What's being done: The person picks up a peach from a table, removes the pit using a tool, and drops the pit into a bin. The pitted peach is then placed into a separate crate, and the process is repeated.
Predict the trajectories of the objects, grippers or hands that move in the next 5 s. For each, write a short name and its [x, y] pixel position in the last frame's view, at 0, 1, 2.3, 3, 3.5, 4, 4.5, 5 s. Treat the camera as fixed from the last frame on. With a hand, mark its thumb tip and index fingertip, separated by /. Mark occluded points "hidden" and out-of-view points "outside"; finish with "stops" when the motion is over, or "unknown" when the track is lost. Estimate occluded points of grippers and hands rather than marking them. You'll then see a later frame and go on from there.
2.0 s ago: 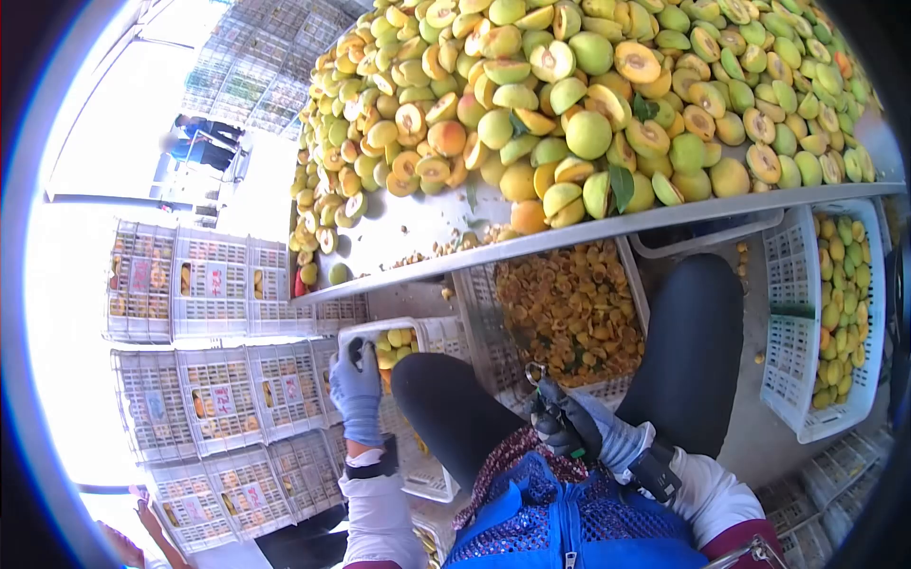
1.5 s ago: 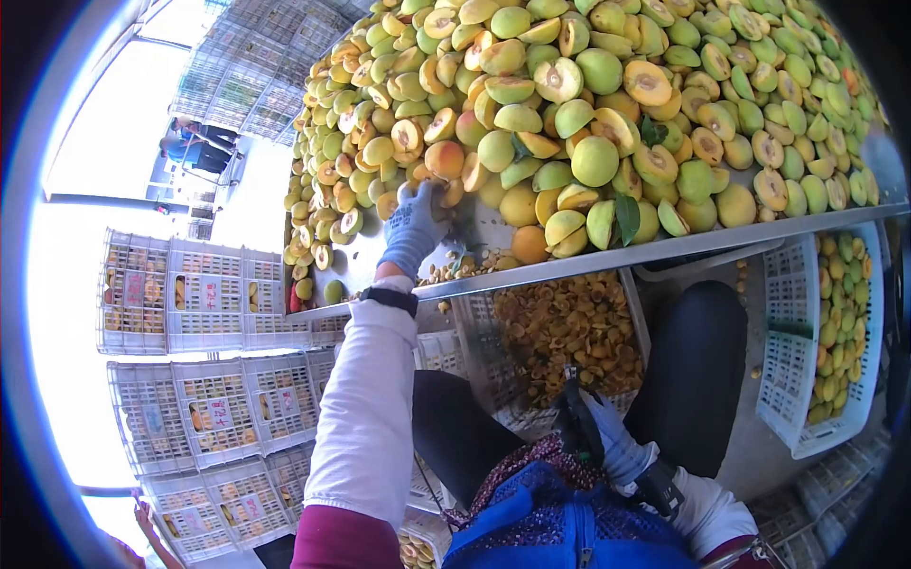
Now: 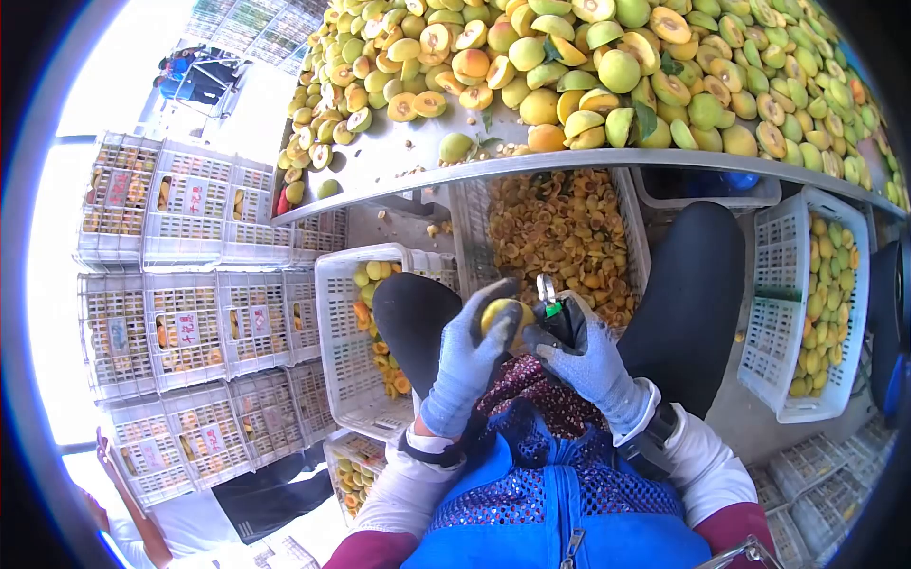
green-handled pitting tool: [551, 304] [533, 344] [537, 350] [558, 337] [576, 326] [571, 297] [586, 291] [601, 278]
yellow peach half: [505, 319] [500, 332] [530, 328] [541, 325] [533, 320] hidden hidden hidden
peach pit with flesh: hidden hidden hidden hidden [567, 300] [565, 278] [584, 273] [597, 263]
left hand: [508, 310]/[506, 285] [479, 301]/[496, 302] [522, 315]/[527, 312] [534, 311]/[541, 305] [505, 292]/[531, 292] [430, 215]/[404, 192] [638, 70]/[635, 35] [490, 110]/[479, 77]
right hand: [533, 338]/[538, 307] [518, 374]/[535, 347] [539, 371]/[533, 362] [548, 346]/[538, 381] [587, 310]/[584, 354] [578, 290]/[562, 319] [592, 292]/[575, 304] [600, 279]/[585, 291]

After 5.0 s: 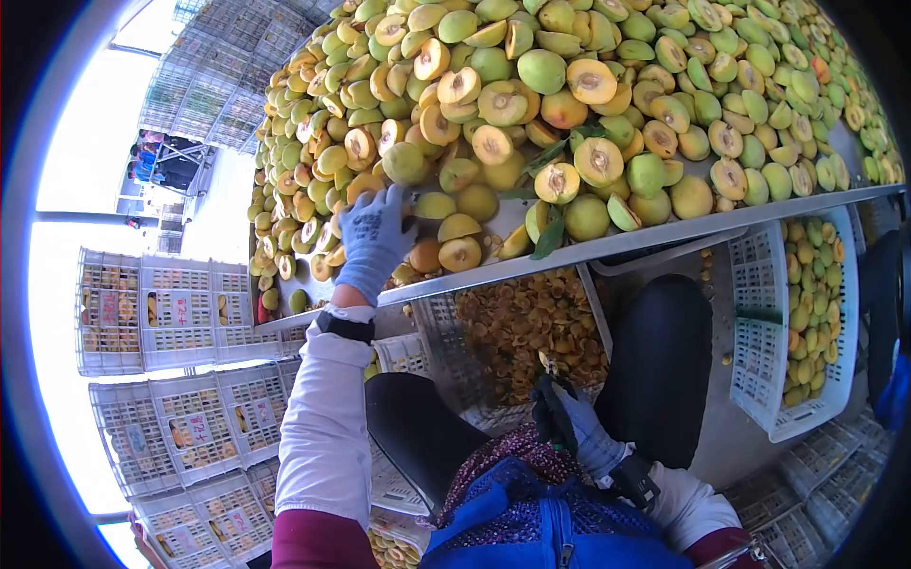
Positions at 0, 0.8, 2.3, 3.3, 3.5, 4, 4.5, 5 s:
green-handled pitting tool: [551, 376] [492, 402] [487, 457] [495, 450] [493, 457] [488, 474] [494, 457] [502, 400]
yellow peach half: hidden hidden [469, 447] [481, 441] [484, 441] [481, 458] [360, 432] hidden
peach pit with flesh: hidden hidden hidden hidden hidden hidden [482, 440] [495, 387]
left hand: [418, 228]/[401, 192] [457, 394]/[468, 381] [443, 440]/[458, 421] [466, 428]/[483, 417] [470, 433]/[482, 419] [472, 447]/[496, 432] [342, 426]/[347, 413] [442, 268]/[413, 260]
right hand: [549, 378]/[538, 389] [500, 407]/[487, 406] [484, 479]/[488, 457] [490, 466]/[487, 451] [490, 473]/[490, 475] [496, 459]/[498, 499] [507, 440]/[495, 481] [508, 409]/[495, 421]

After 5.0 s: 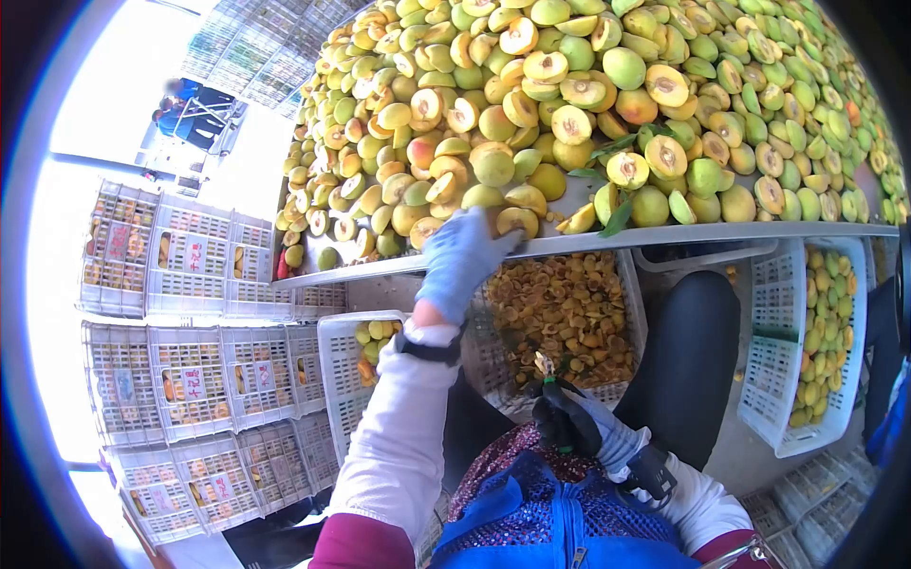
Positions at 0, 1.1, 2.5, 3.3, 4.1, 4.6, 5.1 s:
green-handled pitting tool: [549, 377] [566, 353] [545, 415] [539, 427] [555, 418] [564, 412] [558, 385]
yellow peach half: [517, 223] [527, 214] [513, 405] [523, 417] [537, 425] [521, 404] hidden
peach pit with flesh: [544, 363] [562, 337] hidden hidden hidden hidden hidden
peach pit with flesh: hidden hidden hidden [524, 424] [548, 405] [561, 395] hidden
left hand: [510, 232]/[478, 222] [530, 228]/[504, 201] [491, 392]/[517, 381] [498, 403]/[522, 391] [528, 417]/[535, 401] [500, 386]/[521, 383] [419, 291]/[402, 281]
right hand: [555, 386]/[538, 399] [567, 355]/[551, 372] [531, 436]/[539, 418] [531, 452]/[548, 433] [549, 446]/[541, 477] [576, 402]/[565, 441] [567, 385]/[549, 407]

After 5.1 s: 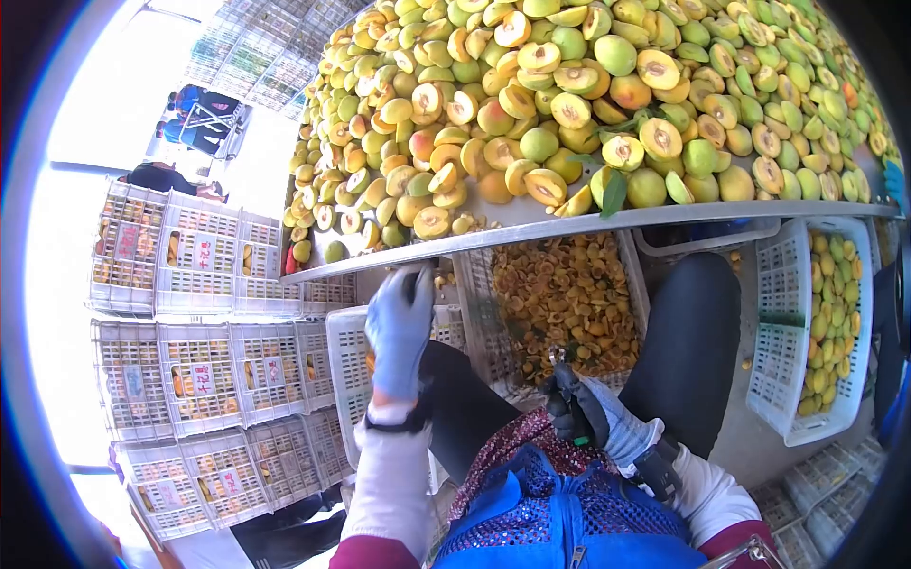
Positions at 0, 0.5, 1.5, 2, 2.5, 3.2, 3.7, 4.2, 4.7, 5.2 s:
green-handled pitting tool: [561, 367] [574, 339] [545, 407] [559, 399] [574, 390] [567, 353] [577, 344] [553, 374] [572, 365] [538, 419]
yellow peach half: [431, 222] [471, 259] [530, 388] [545, 388] [530, 384] hidden hidden hidden hidden hidden
yellow peach half: [413, 208] [413, 208] [413, 208] [413, 208] [413, 208] [418, 207] [428, 224] [526, 358] [529, 384] [519, 396]
left hand: [422, 274]/[405, 267] [477, 249]/[466, 239] [513, 378]/[526, 362] [534, 376]/[546, 362] [523, 367]/[532, 363] [433, 210]/[397, 191] [429, 223]/[423, 212] [497, 339]/[518, 328] [516, 394]/[517, 361] [501, 387]/[509, 369]
right hand: [570, 367]/[552, 390] [578, 349]/[555, 356] [543, 432]/[547, 408] [552, 419]/[539, 442] [582, 380]/[582, 417] [571, 344]/[554, 378] [582, 344]/[562, 364] [549, 391]/[556, 375] [549, 402]/[557, 371] [542, 437]/[557, 421]

